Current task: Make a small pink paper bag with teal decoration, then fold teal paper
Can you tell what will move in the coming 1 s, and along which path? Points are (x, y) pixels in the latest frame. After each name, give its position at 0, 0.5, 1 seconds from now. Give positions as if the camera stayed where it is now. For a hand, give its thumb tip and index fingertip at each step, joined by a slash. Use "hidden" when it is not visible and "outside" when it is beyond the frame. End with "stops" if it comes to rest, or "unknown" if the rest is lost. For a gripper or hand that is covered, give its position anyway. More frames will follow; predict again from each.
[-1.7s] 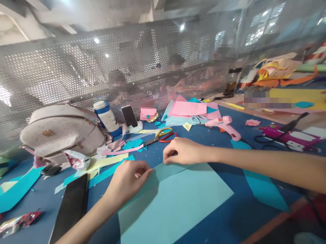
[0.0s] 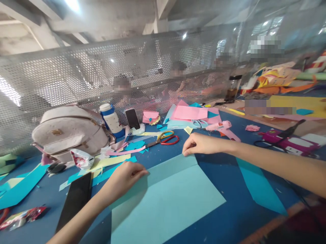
light teal paper sheet: (164, 198) (150, 191) (166, 182)
left hand: (147, 170)/(146, 179) (130, 173)/(126, 184) (147, 164)/(149, 165)
right hand: (185, 155)/(185, 158) (193, 150)/(191, 154) (189, 191)/(173, 191)

